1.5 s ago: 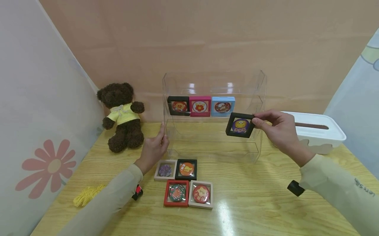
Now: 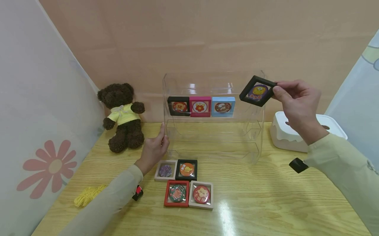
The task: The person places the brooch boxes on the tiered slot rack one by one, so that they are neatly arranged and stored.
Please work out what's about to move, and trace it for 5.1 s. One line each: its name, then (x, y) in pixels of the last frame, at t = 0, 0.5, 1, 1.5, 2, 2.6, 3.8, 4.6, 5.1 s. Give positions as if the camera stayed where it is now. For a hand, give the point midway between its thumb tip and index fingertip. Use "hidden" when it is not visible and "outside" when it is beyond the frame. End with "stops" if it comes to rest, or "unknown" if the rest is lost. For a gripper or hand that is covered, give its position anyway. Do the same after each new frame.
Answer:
black brooch box with purple and yellow badge: (258, 91) (255, 87) (253, 92) (250, 98) (247, 101) (247, 105) stops
right hand: (280, 85) (277, 82) (274, 84) (270, 90) (264, 94) (264, 99) (262, 99) (257, 112) (222, 157)

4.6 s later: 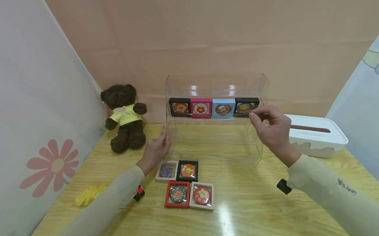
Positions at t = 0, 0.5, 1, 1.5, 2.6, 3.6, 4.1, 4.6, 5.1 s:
pale pink brooch box with red star badge: (202, 195) (202, 195) (202, 195) (202, 196) (211, 195) (219, 160) (216, 140) (211, 131) (203, 125)
right hand: (256, 114) (222, 158) (209, 185) (211, 198) (221, 191) (232, 153) (230, 137) (225, 128) (216, 121)

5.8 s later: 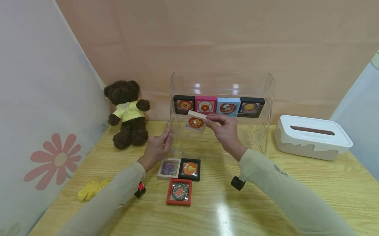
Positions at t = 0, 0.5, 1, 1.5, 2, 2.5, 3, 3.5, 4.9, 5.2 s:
pale pink brooch box with red star badge: (196, 122) (189, 125) (186, 127) stops
right hand: (209, 119) (200, 122) (195, 123) (194, 123) (194, 124) (201, 130) (201, 148) (203, 169) (200, 170) (200, 170)

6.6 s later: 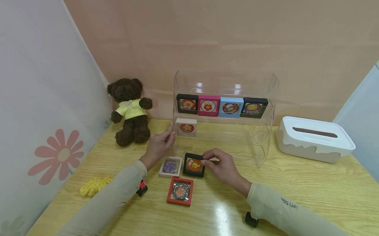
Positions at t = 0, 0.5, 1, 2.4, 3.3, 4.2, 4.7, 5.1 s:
black brooch box with orange badge: (194, 165) (197, 161) (203, 155) (211, 130) (211, 122) (208, 127) stops
right hand: (206, 163) (209, 158) (216, 151) (227, 127) (226, 119) (220, 124) stops

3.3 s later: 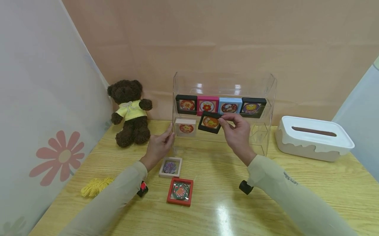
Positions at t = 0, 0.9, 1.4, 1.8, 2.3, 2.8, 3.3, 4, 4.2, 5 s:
black brooch box with orange badge: (210, 123) (207, 127) stops
right hand: (225, 119) (219, 124) (218, 125) (218, 125) (222, 123) (207, 144) (194, 168) (192, 181) (190, 184) (189, 192)

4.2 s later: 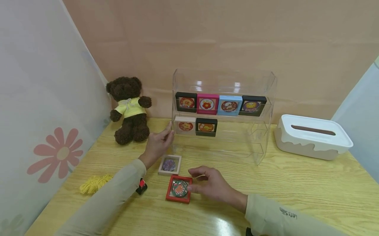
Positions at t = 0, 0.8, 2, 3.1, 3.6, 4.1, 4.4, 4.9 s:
red brooch box with dark green badge: (179, 189) (179, 189) (183, 192) (201, 184) (207, 178) (215, 165) (221, 155) (227, 142)
right hand: (190, 182) (188, 190) (193, 193) (211, 181) (217, 175) (226, 161) (233, 152) (242, 140)

